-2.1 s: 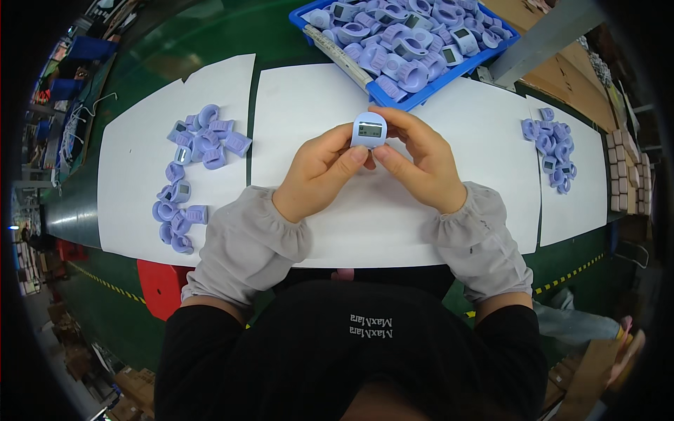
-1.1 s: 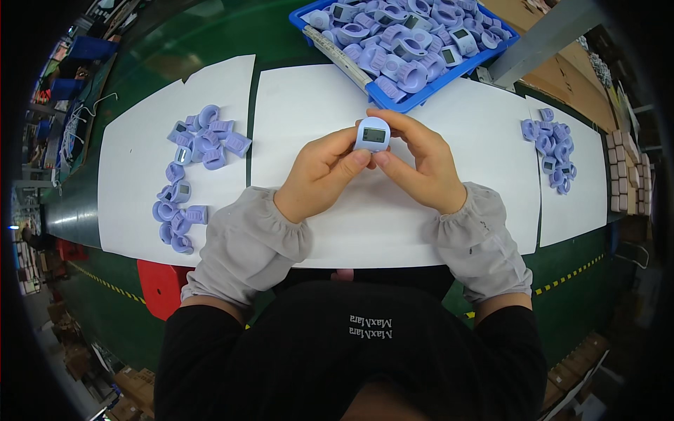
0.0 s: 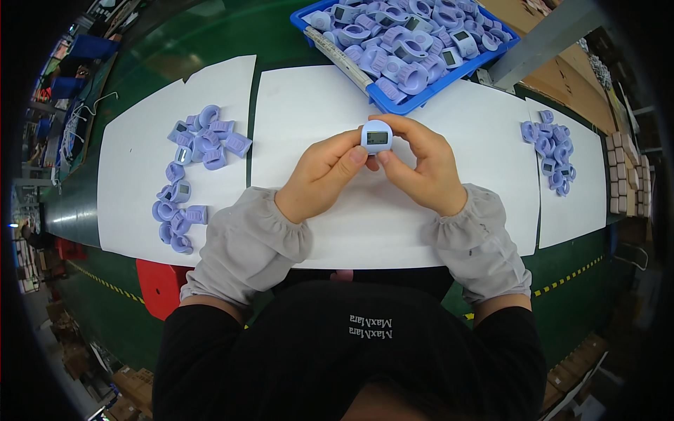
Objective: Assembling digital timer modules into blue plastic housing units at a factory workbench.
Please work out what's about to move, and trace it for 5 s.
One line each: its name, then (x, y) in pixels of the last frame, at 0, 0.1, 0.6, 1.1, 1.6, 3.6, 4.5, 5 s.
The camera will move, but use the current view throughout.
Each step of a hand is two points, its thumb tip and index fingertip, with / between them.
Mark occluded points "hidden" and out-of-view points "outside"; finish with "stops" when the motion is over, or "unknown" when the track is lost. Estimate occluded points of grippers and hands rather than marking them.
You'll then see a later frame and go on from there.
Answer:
lavender digital ring timer: (377, 137) (376, 136) (376, 137) (374, 136) (372, 135) (563, 138) hidden hidden
lavender digital ring timer: (238, 144) (238, 144) (238, 144) (238, 144) (238, 144) (251, 133) (381, 128) (377, 132)
left hand: (359, 149)/(379, 139) (359, 148)/(378, 138) (359, 150)/(379, 139) (361, 147)/(383, 142) (365, 154)/(379, 142) (253, 141)/(246, 132) (371, 151)/(378, 129) (371, 150)/(387, 137)
right hand: (383, 157)/(374, 118) (383, 156)/(373, 119) (381, 158)/(372, 120) (373, 161)/(371, 115) (382, 161)/(378, 103) (558, 133)/(570, 124) (390, 148)/(377, 110) (389, 151)/(377, 113)

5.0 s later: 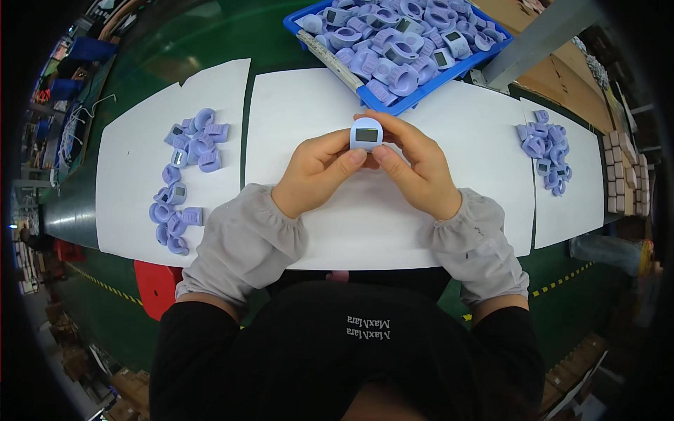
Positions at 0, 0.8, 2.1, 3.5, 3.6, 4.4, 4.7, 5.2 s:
lavender digital ring timer: (210, 160) (210, 160) (360, 129) (362, 136) (363, 135) (367, 138) stops
left hand: (362, 152)/(378, 138) (365, 154)/(381, 146) (353, 135)/(355, 128) (356, 156)/(372, 137) (357, 157)/(371, 138) (357, 157)/(374, 144) stops
right hand: (379, 152)/(368, 114) (379, 159)/(373, 121) (366, 149)/(359, 104) (372, 159)/(360, 114) (371, 159)/(359, 115) (374, 158)/(365, 122) stops

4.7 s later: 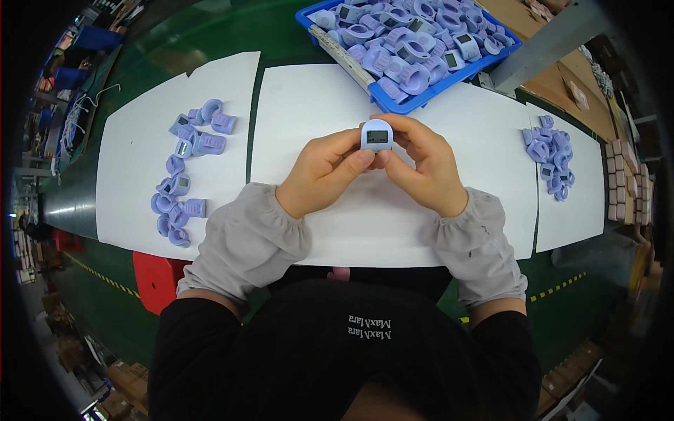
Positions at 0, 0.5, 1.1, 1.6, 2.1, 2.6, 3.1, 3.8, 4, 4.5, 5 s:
lavender digital ring timer: (377, 135) (377, 137) (361, 133) (361, 117) hidden hidden hidden hidden hidden hidden hidden
lavender digital ring timer: (223, 123) (223, 123) (223, 123) (223, 123) (223, 123) (326, 113) (379, 140) (370, 135) (372, 136) (370, 133) (375, 137)
left hand: (369, 153)/(383, 139) (369, 156)/(383, 141) (367, 157)/(370, 137) (363, 155)/(366, 128) (207, 137)/(209, 116) (316, 129)/(313, 117) (359, 138)/(361, 124) (362, 152)/(377, 141) stops
right hand: (383, 157)/(374, 119) (383, 157)/(375, 121) (378, 169)/(371, 112) (368, 133)/(359, 94) (359, 25)/(343, 2) (358, 119)/(339, 79) (386, 151)/(383, 115) (378, 154)/(374, 112) (377, 159)/(368, 112) (376, 157)/(372, 110) (381, 157)/(374, 121)

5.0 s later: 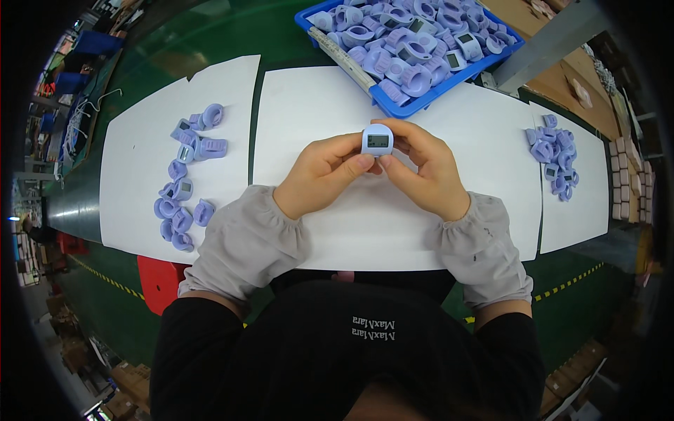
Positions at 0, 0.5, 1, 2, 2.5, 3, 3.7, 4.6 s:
lavender digital ring timer: (213, 115) (213, 115) (213, 115) (308, 102) (365, 137) (366, 132) (370, 136) hidden
right hand: (384, 160)/(375, 124) (380, 163)/(375, 123) (384, 161)/(382, 122) (500, 107)/(501, 92) (372, 159)/(363, 117) (377, 155)/(369, 112) (378, 158)/(371, 116) (497, 40)/(497, 27)

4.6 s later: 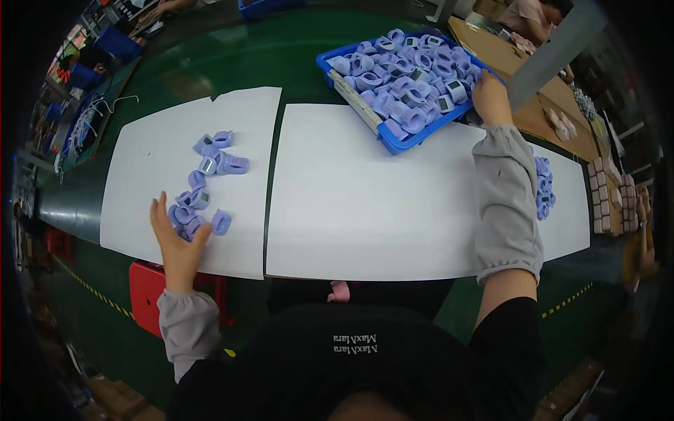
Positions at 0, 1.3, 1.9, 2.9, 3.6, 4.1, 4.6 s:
lavender digital ring timer: hidden (300, 137) (378, 160) stops
left hand: (204, 225)/(163, 195) (296, 130)/(294, 143) (365, 156)/(380, 170) (378, 179)/(388, 166) stops
right hand: (480, 83)/(481, 71) (372, 186)/(358, 163) (392, 163)/(380, 139) (390, 181)/(384, 143) (389, 180)/(384, 149) (389, 181)/(384, 149) (383, 181)/(383, 144)

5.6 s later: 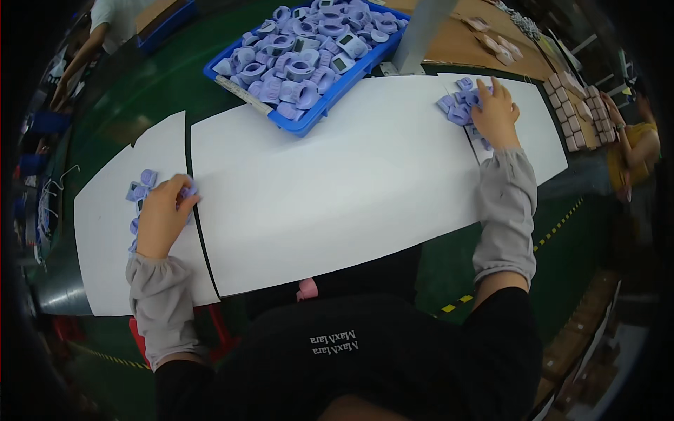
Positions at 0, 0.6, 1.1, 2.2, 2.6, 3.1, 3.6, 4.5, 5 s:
lavender digital ring timer: (189, 191) (274, 157) (275, 146) (281, 147) (283, 148) (286, 148) (286, 149) (461, 93) hidden
lavender digital ring timer: (166, 217) (166, 217) (166, 217) (166, 217) (166, 217) (166, 217) (166, 217) (180, 188) (246, 155)
left hand: (193, 196)/(187, 185) (280, 172)/(279, 174) (261, 158)/(262, 152) (281, 163)/(293, 148) (282, 165)/(294, 149) (278, 164)/(296, 152) (277, 163)/(297, 153) (189, 205)/(179, 204) (289, 183)/(276, 163)
right hand: (483, 103)/(484, 83) (288, 161)/(268, 143) (292, 171)/(284, 147) (296, 165)/(282, 128) (298, 166)/(282, 130) (299, 164)/(285, 134) (295, 169)/(283, 133) (467, 90)/(464, 72) (283, 163)/(263, 143)

